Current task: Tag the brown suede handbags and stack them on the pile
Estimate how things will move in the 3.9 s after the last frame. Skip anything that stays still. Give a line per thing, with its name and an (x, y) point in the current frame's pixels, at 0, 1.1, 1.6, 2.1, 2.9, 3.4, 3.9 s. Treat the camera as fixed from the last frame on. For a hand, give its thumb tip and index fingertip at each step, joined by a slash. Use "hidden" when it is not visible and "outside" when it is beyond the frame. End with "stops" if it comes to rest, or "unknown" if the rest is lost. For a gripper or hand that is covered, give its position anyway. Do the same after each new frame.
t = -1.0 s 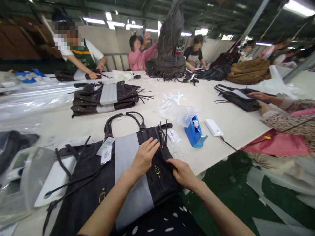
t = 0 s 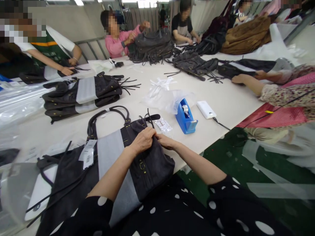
brown suede handbag with white paper band: (111, 172) (109, 173) (111, 174) (117, 170) (110, 185) (116, 180) (105, 188)
left hand: (150, 137)/(155, 137) (155, 141)/(158, 143) (159, 145)/(160, 144) (155, 147)/(157, 140) outside outside outside

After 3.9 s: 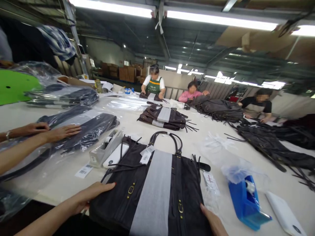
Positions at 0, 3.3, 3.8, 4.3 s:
brown suede handbag with white paper band: (154, 190) (166, 114) (163, 108) (163, 110)
left hand: (117, 182)/(117, 191) (138, 107)/(136, 105) unknown
right hand: (201, 203)/(198, 207) (200, 119)/(203, 122) (180, 111)/(182, 109) (182, 118)/(184, 118)

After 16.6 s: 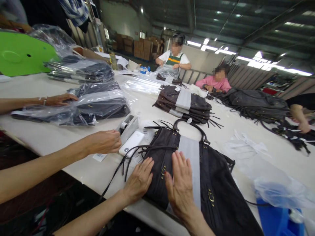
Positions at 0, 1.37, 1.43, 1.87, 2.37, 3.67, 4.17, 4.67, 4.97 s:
white barcode hang tag: hidden hidden hidden hidden hidden (184, 175) (183, 159) (183, 150) (180, 146)
left hand: (150, 175)/(155, 163) (148, 123)/(148, 122) (148, 123)/(148, 122) (145, 128)/(144, 123) unknown
right hand: (163, 176)/(168, 159) (157, 176)/(157, 164) stops

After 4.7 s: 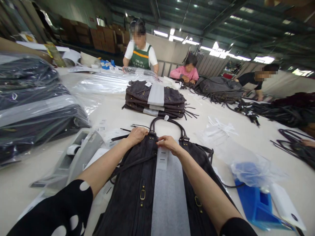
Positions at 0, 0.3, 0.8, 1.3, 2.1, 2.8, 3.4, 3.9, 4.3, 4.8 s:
white barcode hang tag: (162, 157) (158, 154) (156, 151) (153, 153) (154, 147) (154, 150) stops
left hand: (148, 133)/(147, 135) (152, 134)/(151, 135) (153, 141)/(153, 143) (153, 143)/(154, 144) stops
right hand: (157, 143)/(156, 141) (161, 138)/(160, 141) (160, 145)/(160, 142) (157, 143)/(156, 143) (161, 138)/(160, 139) (156, 141)/(155, 143) (155, 141)/(154, 142) stops

